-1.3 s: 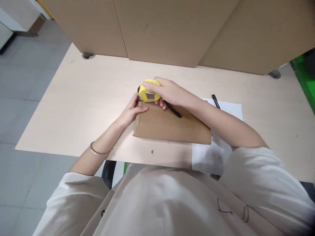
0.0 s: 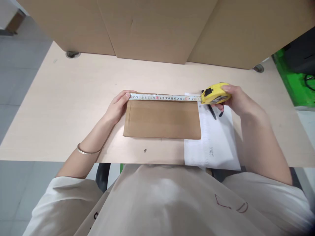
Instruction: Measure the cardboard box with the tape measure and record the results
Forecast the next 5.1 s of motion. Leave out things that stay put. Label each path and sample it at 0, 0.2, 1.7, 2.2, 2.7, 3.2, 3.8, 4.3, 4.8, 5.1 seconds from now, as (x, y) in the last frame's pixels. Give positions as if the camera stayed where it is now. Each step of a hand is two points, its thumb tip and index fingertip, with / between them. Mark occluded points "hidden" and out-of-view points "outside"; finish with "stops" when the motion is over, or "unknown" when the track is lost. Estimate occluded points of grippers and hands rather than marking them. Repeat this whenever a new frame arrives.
yellow tape measure: (216, 94) (211, 96) (157, 109) stops
black pen: (211, 110) (211, 110) (211, 110) (204, 101) (220, 95) (232, 93) (235, 108) stops
left hand: (132, 91)/(135, 94) (132, 91)/(134, 94) (136, 114)/(135, 89) (136, 110)/(133, 87) (136, 108)/(131, 85) (135, 107)/(131, 86) (134, 108)/(131, 88) stops
right hand: (211, 87)/(210, 94) (207, 89)/(205, 97) (194, 94)/(199, 95) (205, 110)/(206, 117) (221, 96)/(216, 110) (206, 101)/(210, 107) (198, 111)/(211, 112) stops

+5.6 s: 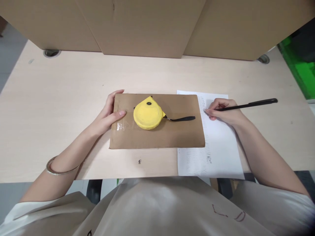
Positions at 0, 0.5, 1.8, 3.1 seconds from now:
black pen: (243, 106) (243, 106) (244, 105) (209, 101)
right hand: (198, 112)/(213, 113) (198, 113)/(212, 113) (200, 113)/(213, 113) (192, 106)/(205, 107)

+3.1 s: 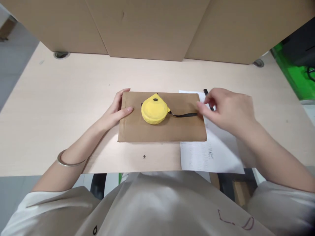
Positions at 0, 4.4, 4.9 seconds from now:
brown cardboard box: (162, 117) (134, 113) (147, 118)
yellow tape measure: (155, 109) (206, 58) (181, 81)
left hand: (134, 107)/(129, 90) (125, 88)/(124, 68) unknown
right hand: (193, 104)/(205, 105) (210, 31)/(197, 53) (175, 64)/(174, 81)

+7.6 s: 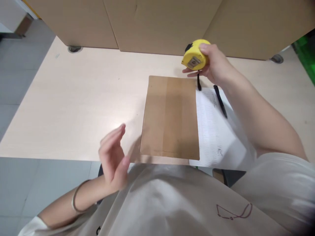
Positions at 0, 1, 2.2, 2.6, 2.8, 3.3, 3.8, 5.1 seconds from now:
brown cardboard box: (171, 117) (169, 98) (169, 115) (170, 109) stops
yellow tape measure: (196, 56) (245, 94) (133, 82) (195, 81) (233, 83) (227, 87) (203, 77) (168, 100)
left hand: (129, 155)/(119, 133) (133, 79)/(131, 76) (143, 102)/(141, 83) (141, 103)/(137, 72) (141, 103)/(136, 72) (142, 102)/(137, 72) (142, 103)/(126, 68) (139, 107)/(133, 72)
right hand: (195, 47)/(187, 53) (236, 85)/(227, 89) (110, 79)/(135, 87) (196, 72)/(194, 85) (228, 72)/(224, 82) (225, 79)/(217, 88) (197, 73)/(199, 79) (225, 99)/(236, 109)

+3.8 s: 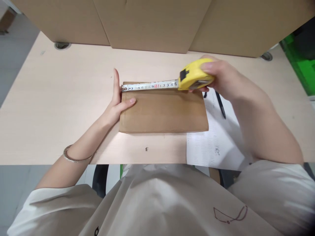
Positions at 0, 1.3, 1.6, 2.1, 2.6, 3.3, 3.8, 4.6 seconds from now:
yellow tape measure: (196, 75) (162, 99) stops
black pen: (220, 104) (220, 104) (231, 94) (253, 97) (251, 99) (250, 102) stops
left hand: (136, 102)/(118, 66) (132, 107)/(126, 71) (172, 154)/(195, 155) (181, 169)/(194, 146) (181, 168)/(189, 145) (185, 169)/(190, 145) stops
right hand: (190, 71)/(192, 77) (218, 97)/(229, 106) (221, 96)/(225, 108) (220, 92)/(224, 101) (203, 107)/(218, 106) (203, 110)/(218, 110) stops

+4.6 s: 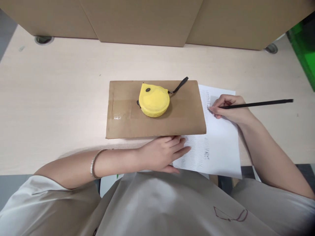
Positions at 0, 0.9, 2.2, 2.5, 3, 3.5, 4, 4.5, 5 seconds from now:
black pen: (253, 104) (254, 104) (254, 92) (253, 101) (254, 103) (253, 103) (253, 102) (254, 100) (213, 90)
right hand: (202, 111)/(216, 110) (205, 111)/(217, 111) (203, 106)/(224, 109) (201, 110)/(217, 110) (200, 111)/(218, 111) (201, 111)/(218, 113) (204, 111)/(217, 113) (201, 110)/(218, 111) (209, 102)/(219, 111)

